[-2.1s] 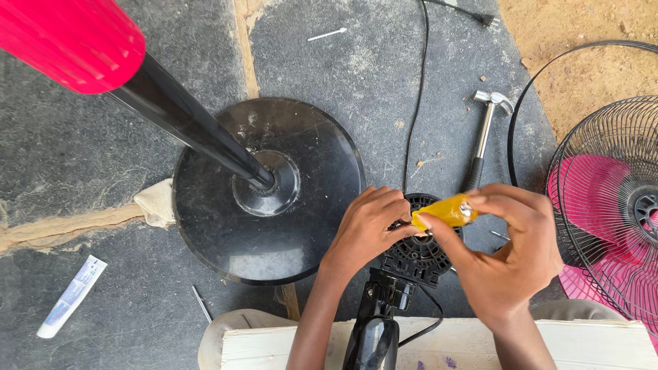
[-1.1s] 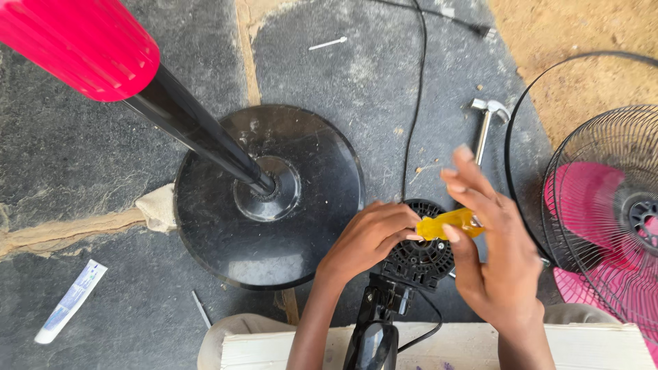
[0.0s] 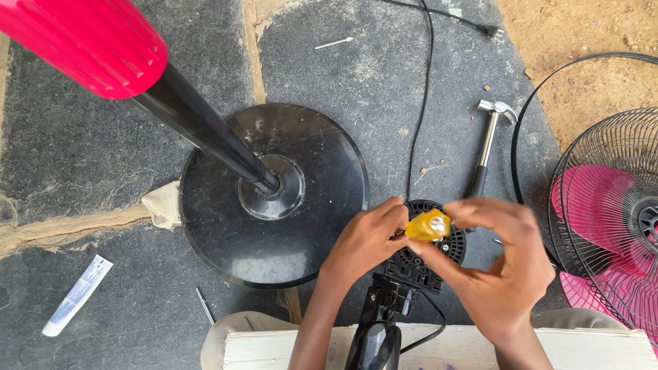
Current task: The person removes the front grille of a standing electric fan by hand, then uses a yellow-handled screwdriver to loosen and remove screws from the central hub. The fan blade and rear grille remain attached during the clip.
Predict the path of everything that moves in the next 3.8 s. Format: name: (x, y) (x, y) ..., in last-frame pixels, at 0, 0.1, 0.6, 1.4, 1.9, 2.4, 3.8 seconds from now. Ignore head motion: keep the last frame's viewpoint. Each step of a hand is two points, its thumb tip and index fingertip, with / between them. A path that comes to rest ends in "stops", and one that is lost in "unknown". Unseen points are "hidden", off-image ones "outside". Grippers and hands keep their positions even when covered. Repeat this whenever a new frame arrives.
yellow-handled screwdriver: (427, 227) (440, 236) (449, 238) (427, 231) (436, 233) (521, 264) outside
left hand: (410, 237)/(396, 225) (418, 237)/(402, 227) (411, 242)/(419, 232) (413, 236)/(401, 225) (415, 240)/(406, 230) (410, 233)/(407, 224) (489, 274)/(488, 272)
right hand: (416, 234)/(464, 211) (420, 241)/(471, 215) (433, 258)/(525, 180) (417, 234)/(455, 205) (418, 233)/(445, 204) (542, 278)/(580, 257) outside

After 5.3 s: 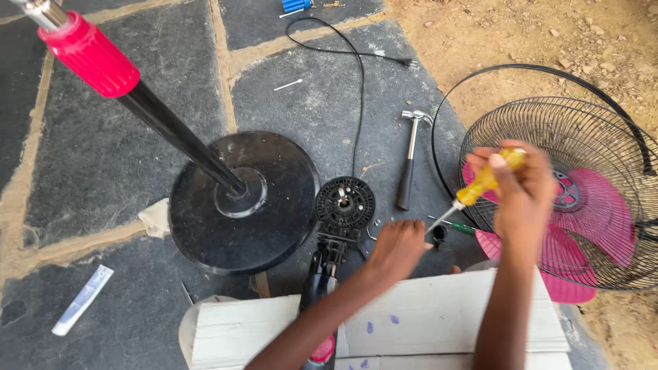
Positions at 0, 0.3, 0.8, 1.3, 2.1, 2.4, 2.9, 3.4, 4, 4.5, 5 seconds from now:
yellow-handled screwdriver: (476, 189) (415, 173) (355, 182) (355, 190) (359, 194) (358, 196) (354, 195) (352, 195) (356, 191) (348, 196) (346, 199)
left hand: (423, 249)/(413, 240) (380, 213)/(375, 207) (348, 196)/(350, 186) (346, 208)/(349, 199) (347, 210)/(348, 196) (347, 212)/(348, 203) (345, 212)/(348, 206) (348, 212)/(347, 205) (349, 214)/(352, 202) (345, 215)/(346, 206) (345, 213)/(346, 205)
right hand: (492, 163)/(501, 148) (422, 163)/(435, 136) (340, 176)/(351, 149) (338, 183)/(346, 155) (338, 188)/(349, 161) (332, 187)/(347, 157) (336, 184)/(352, 152) (338, 185)/(345, 150) (343, 183)/(374, 132) (326, 190)/(345, 140) (331, 188)/(340, 156)

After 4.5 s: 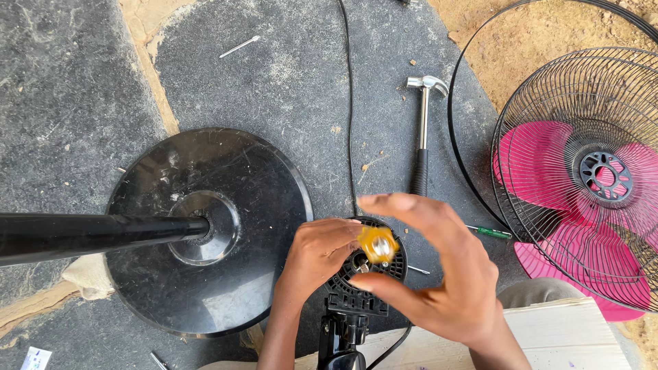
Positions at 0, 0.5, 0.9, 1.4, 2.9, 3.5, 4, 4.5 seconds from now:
yellow-handled screwdriver: (377, 245) (374, 248) (379, 225) (384, 240) (392, 236) (386, 233) (385, 228) (387, 241)
left hand: (359, 241)/(361, 229) (359, 239)/(362, 229) (368, 242)/(367, 228) (369, 238)/(369, 230) (377, 241)/(375, 225) (381, 234)/(367, 226) (373, 235)/(374, 226) (374, 249)/(386, 237)
right hand: (356, 273)/(398, 201) (361, 259)/(382, 217) (388, 229)/(386, 200) (367, 249)/(390, 224) (372, 243)/(410, 216) (357, 266)/(381, 220) (371, 242)/(393, 202) (372, 245)/(392, 209)

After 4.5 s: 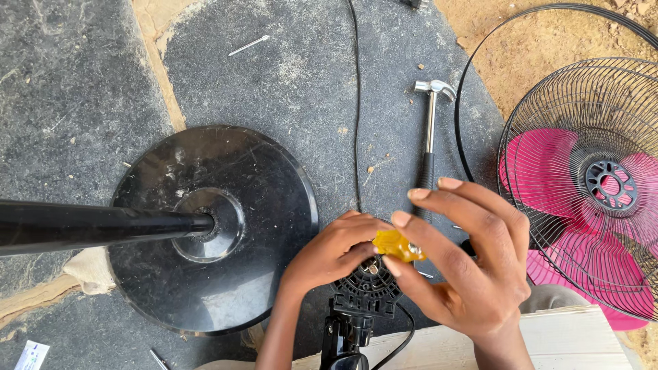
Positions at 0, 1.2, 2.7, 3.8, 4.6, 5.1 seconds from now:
yellow-handled screwdriver: (396, 245) (231, 240) (283, 302) (475, 275) (425, 255) (424, 261)
left hand: (380, 251)/(393, 240) (333, 227)/(302, 229) (367, 311)/(359, 319) (413, 265)/(414, 257) (394, 247)/(394, 241) (393, 251)/(396, 243)
right hand: (383, 248)/(406, 214) (381, 245)/(377, 237) (379, 196)/(385, 187) (476, 294)/(518, 263) (425, 268)/(457, 243) (423, 273)/(452, 246)

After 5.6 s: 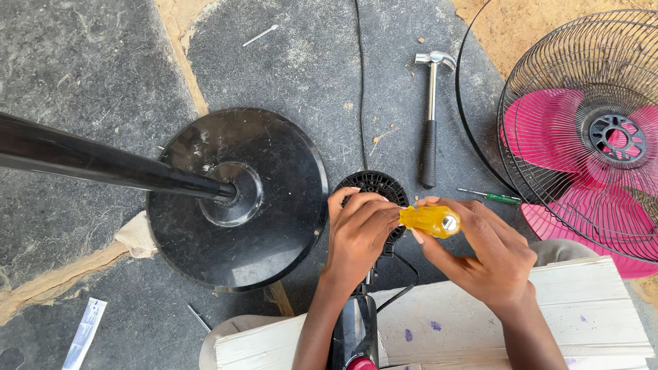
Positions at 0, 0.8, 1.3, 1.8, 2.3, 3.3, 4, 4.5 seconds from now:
yellow-handled screwdriver: (426, 220) (420, 229) (416, 226) (427, 227) (422, 231) (417, 221) (419, 199) (427, 212)
left hand: (400, 220)/(400, 213) (399, 220)/(398, 213) (393, 218)/(394, 216) (397, 217)/(399, 217) (395, 218)/(397, 216) (401, 210)/(402, 211) (410, 212)/(406, 200) (410, 216)/(404, 214)
right hand: (417, 226)/(438, 198) (411, 234)/(433, 202) (409, 238)/(440, 197) (418, 229)/(440, 204) (417, 247)/(427, 218) (411, 240)/(402, 217) (423, 215)/(434, 162) (426, 227)/(456, 185)

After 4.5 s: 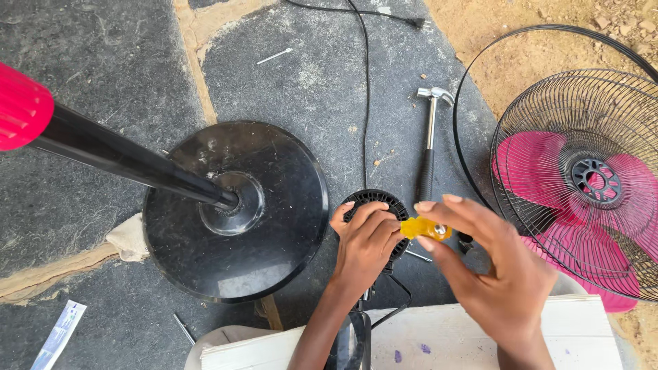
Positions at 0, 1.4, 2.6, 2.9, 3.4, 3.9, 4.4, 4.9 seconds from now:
yellow-handled screwdriver: (423, 228) (425, 228) (410, 245) (408, 241) (393, 235) (410, 233) (413, 235) (394, 251)
left hand: (402, 233)/(398, 230) (403, 234)/(390, 232) (400, 232)/(386, 233) (398, 247)/(401, 226) (397, 234)/(378, 234) (393, 236)/(390, 228) (392, 240)/(398, 227) (393, 238)/(380, 238)
right hand: (427, 240)/(458, 201) (418, 242)/(449, 201) (383, 250)/(405, 217) (386, 253)/(407, 194) (390, 259)/(396, 237) (413, 250)/(429, 212) (410, 240)/(418, 182) (376, 277)/(404, 226)

